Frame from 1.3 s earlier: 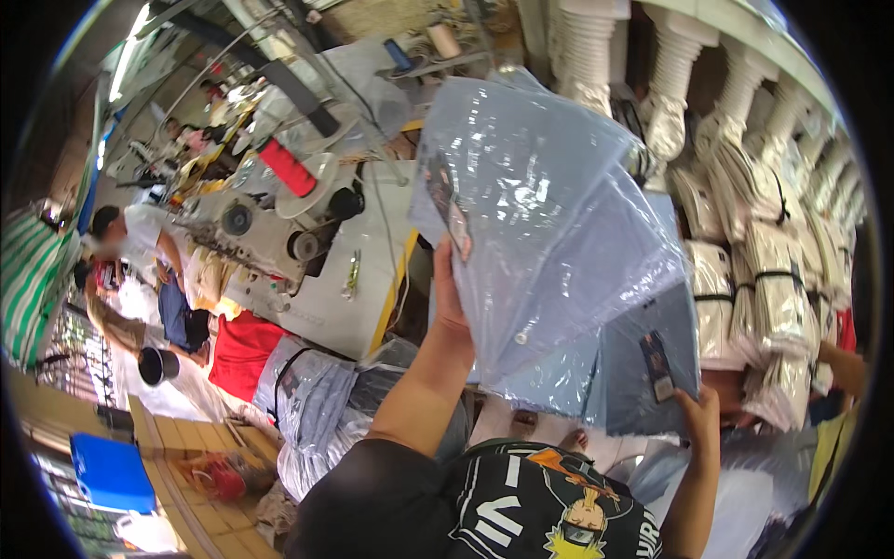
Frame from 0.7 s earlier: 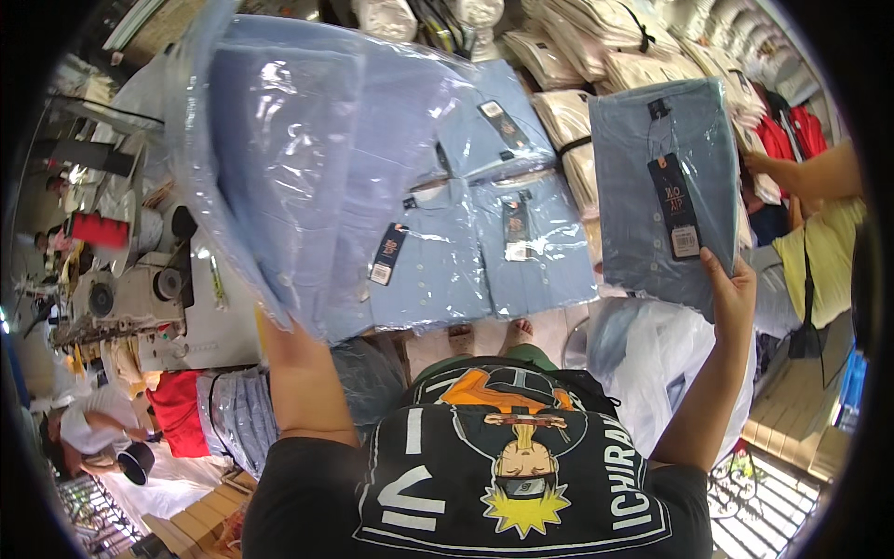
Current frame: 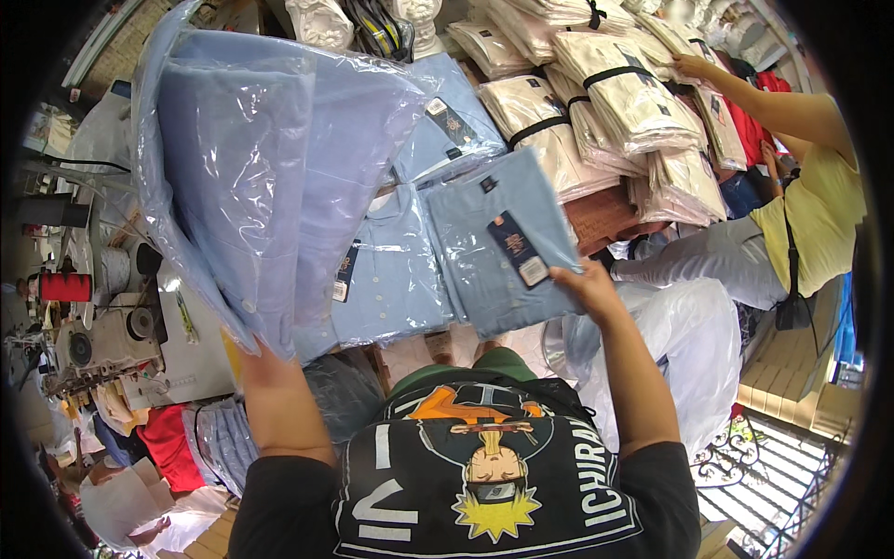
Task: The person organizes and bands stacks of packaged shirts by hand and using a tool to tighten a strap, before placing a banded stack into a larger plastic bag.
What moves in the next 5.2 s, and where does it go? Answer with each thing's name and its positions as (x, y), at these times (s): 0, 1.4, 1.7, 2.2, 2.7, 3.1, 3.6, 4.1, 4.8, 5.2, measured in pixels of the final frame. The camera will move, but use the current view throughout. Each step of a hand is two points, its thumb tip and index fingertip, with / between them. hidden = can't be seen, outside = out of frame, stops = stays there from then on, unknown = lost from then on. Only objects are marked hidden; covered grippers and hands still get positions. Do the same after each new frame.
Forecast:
bunch of packaged blue shirts: (272, 182) (389, 167) (363, 225) (359, 117) (370, 193) (387, 177) (383, 210) (364, 216) (272, 272) (285, 288)
packaged blue shirt: (503, 245) (503, 301) (503, 301) (503, 301) (503, 301) (503, 301) (503, 301) (503, 301) hidden hidden
packaged blue shirt with two tags: hidden hidden hidden hidden hidden (361, 174) (337, 172) (291, 148) (514, 235) (484, 232)
left hand: (193, 249)/(224, 217) (306, 210)/(351, 178) (296, 214)/(332, 187) (283, 241)/(312, 213) (313, 246)/(351, 210) (333, 218)/(363, 194) (312, 218)/(361, 179) (272, 242)/(314, 207) (218, 328)/(239, 298) (235, 339)/(255, 311)
right hand: (553, 273)/(550, 267) (451, 300)/(473, 230) (324, 301)/(257, 201) (162, 313)/(115, 278) (491, 243)/(496, 190) (506, 181)/(499, 177) (373, 188)/(387, 131) outside (534, 187)/(505, 180) (484, 173)/(464, 163)

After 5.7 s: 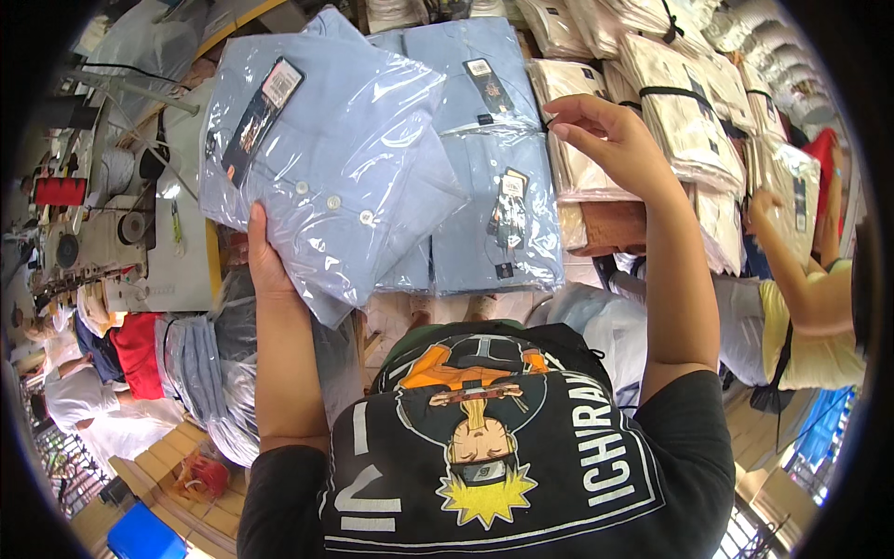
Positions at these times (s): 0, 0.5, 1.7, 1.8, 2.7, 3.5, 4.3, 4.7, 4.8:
bunch of packaged blue shirts: (328, 161) (373, 136) (398, 144) (396, 143) (436, 282) (267, 225) (278, 230) (270, 199) (270, 189)
packaged blue shirt: hidden hidden hidden hidden (462, 111) (529, 196) (499, 212) (575, 61) (596, 59)
left hand: (251, 203)/(281, 177) (281, 154)/(324, 135) (387, 189)/(380, 156) (386, 190)/(380, 157) (396, 247)/(400, 206) (233, 270)/(221, 232) (246, 273)/(228, 238) (229, 245)/(216, 205) (227, 239)/(214, 197)
right hand: (561, 130)/(554, 112) (615, 190)/(611, 166) (531, 178)/(530, 173) (526, 181)/(519, 180) (573, 76)/(545, 61) (568, 153)/(539, 140) (508, 145)/(485, 126) (666, 55)/(644, 9) (664, 62)/(640, 21)

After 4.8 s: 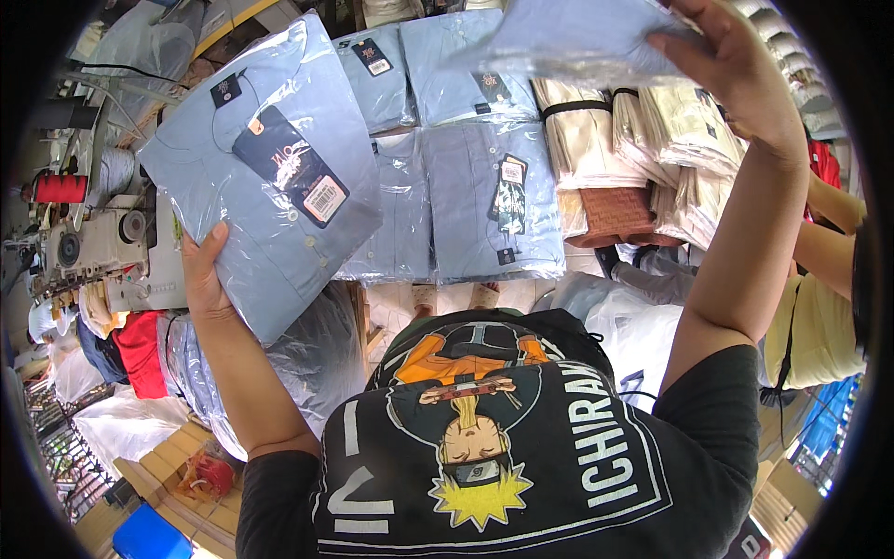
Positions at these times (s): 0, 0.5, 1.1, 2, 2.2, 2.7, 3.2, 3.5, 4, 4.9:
bunch of packaged blue shirts: (268, 179) (278, 206) (293, 178) (342, 187) (342, 185) (362, 190) stops
packaged blue shirt: (587, 39) (506, 200) (500, 202) (458, 183) (467, 174) (508, 198) (491, 161) (489, 164) (496, 170) (487, 191)
left hand: (225, 228)/(214, 188) (243, 247)/(229, 210) (251, 216)/(238, 182) (311, 199)/(311, 178) (314, 196)/(314, 174) (327, 201)/(326, 178) (336, 197)/(336, 175) (337, 198)/(337, 175) (335, 198)/(346, 185) (335, 201)/(344, 185)
right hand: (655, 40)/(629, 1) (505, 129)/(487, 114) (552, 202)/(573, 190) (453, 242)/(466, 223) (462, 235)/(476, 218) (520, 221)/(535, 212) (479, 239)/(493, 203) (482, 240)/(494, 204) (495, 240)/(509, 207) (480, 224)/(505, 199)

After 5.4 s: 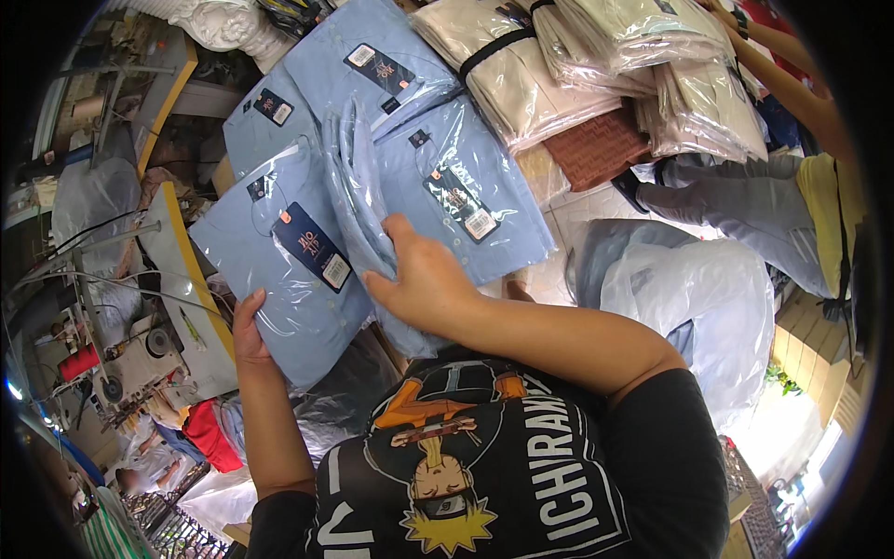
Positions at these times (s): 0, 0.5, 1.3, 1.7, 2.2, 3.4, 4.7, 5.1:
bunch of packaged blue shirts: (284, 263) (298, 252) (305, 257) (299, 262) (312, 256) (401, 227) (405, 227) (421, 226)
packaged blue shirt: (360, 217) (400, 213) (382, 183) (376, 188) (410, 204) (486, 163) stops
left hand: (263, 292)/(276, 264) (269, 283)/(285, 258) (286, 270)/(311, 247) (288, 270)/(309, 245) (287, 270)/(306, 246) (350, 243)/(360, 229) (354, 239)/(350, 224) (375, 236)/(361, 228)
right hand: (372, 276)/(391, 232) (409, 262)/(433, 223) (391, 278)/(403, 236) (376, 289)/(388, 244) (429, 258)/(440, 218) (500, 223)/(517, 195) (505, 230)/(510, 215) (520, 241)/(525, 239)

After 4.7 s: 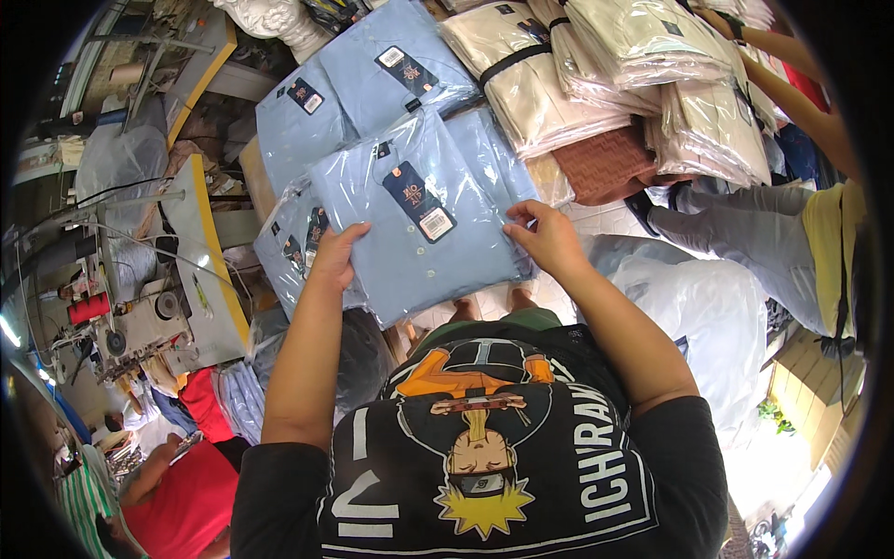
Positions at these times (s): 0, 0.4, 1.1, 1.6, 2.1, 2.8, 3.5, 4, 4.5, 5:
bunch of packaged blue shirts: (416, 219) (432, 221) (455, 206) (466, 205) (484, 198) (466, 204) (457, 213) (383, 222) (401, 227) (412, 214)
packaged blue shirt: (319, 238) (319, 238) (319, 238) (319, 238) (341, 248) (320, 257) stops
left hand: (368, 225)/(366, 212) (388, 225)/(376, 217) (419, 210)/(410, 202) (410, 210)/(401, 205) (328, 256)/(315, 258) (422, 189)/(401, 185) (420, 208)/(435, 208) (358, 186)/(382, 165) (363, 189)/(388, 169) (364, 209)/(390, 193)
right hand: (508, 231)/(515, 218) (522, 243)/(528, 242) (506, 207)/(531, 182) (517, 197)/(532, 186) (531, 194)/(541, 185) (524, 200)/(536, 187) (507, 215)/(523, 185) (419, 327)/(416, 179) (443, 275)/(438, 189) (454, 238)/(462, 172)

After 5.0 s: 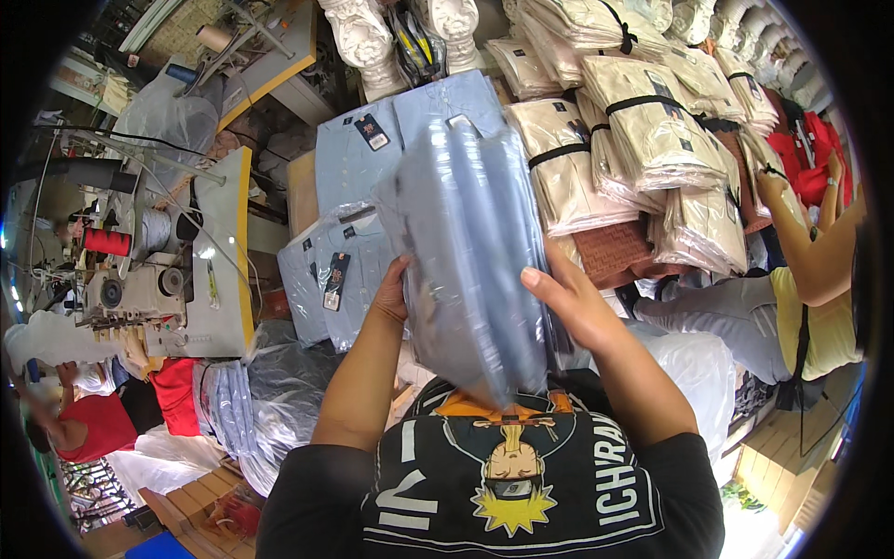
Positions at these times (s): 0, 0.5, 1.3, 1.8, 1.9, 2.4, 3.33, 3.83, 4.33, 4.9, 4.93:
bunch of packaged blue shirts: (468, 259) (504, 262) (500, 266) (502, 259) (499, 259) (501, 245) stops
yellow thread snips: (212, 285) (212, 285) (212, 285) (212, 285) (212, 285) (212, 285) (248, 268) (630, 303) (678, 308) (726, 284) (735, 280)
left hand: (411, 247)/(432, 240) (475, 253)/(458, 245) (437, 246)/(440, 240) (439, 239)/(437, 242) (437, 238)/(436, 243) (349, 282)/(346, 273) (243, 270)/(251, 268) (569, 289)/(570, 278) (702, 124)/(697, 108) (730, 209)/(730, 192) (732, 243)/(736, 219)
right hand: (519, 278)/(521, 233) (544, 265)/(547, 252) (550, 246)/(549, 242) (555, 246)/(565, 238) (563, 246)/(573, 236) (511, 208)/(509, 184) (405, 337)/(413, 312) (616, 298)/(604, 272) (674, 311)/(675, 290) (714, 270)/(716, 247) (725, 265)/(731, 239)

